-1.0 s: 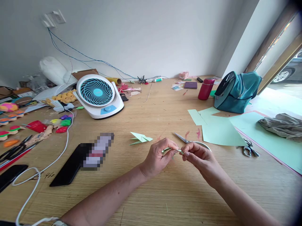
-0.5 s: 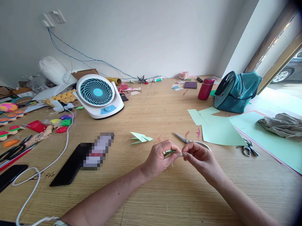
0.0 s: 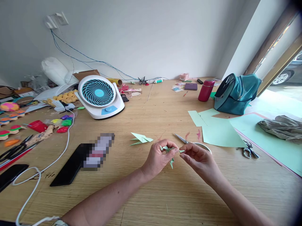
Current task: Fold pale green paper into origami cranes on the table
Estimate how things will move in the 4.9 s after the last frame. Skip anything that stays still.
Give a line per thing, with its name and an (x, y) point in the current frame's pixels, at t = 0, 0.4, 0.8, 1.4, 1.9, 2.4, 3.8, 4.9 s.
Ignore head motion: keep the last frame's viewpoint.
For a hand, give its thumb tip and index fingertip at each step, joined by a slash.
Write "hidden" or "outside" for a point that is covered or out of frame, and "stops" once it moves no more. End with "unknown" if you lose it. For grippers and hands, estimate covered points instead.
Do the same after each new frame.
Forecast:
pale green origami crane: (172, 154) (173, 155) (178, 150) (179, 155) (180, 152) (179, 147) (181, 147) (176, 143)
left hand: (178, 149)/(178, 152) (181, 151)/(180, 153) (180, 146)/(181, 144) (177, 146)/(176, 146) (177, 143)/(176, 136) (183, 151)/(179, 150) (181, 152)/(177, 153) (175, 144)/(171, 147)
right hand: (181, 154)/(180, 152) (181, 153)/(183, 157) (189, 145)/(191, 152) (184, 149)/(185, 149) (183, 149)/(184, 152) (182, 150)/(185, 153) (177, 155)/(181, 159) (182, 151)/(178, 150)

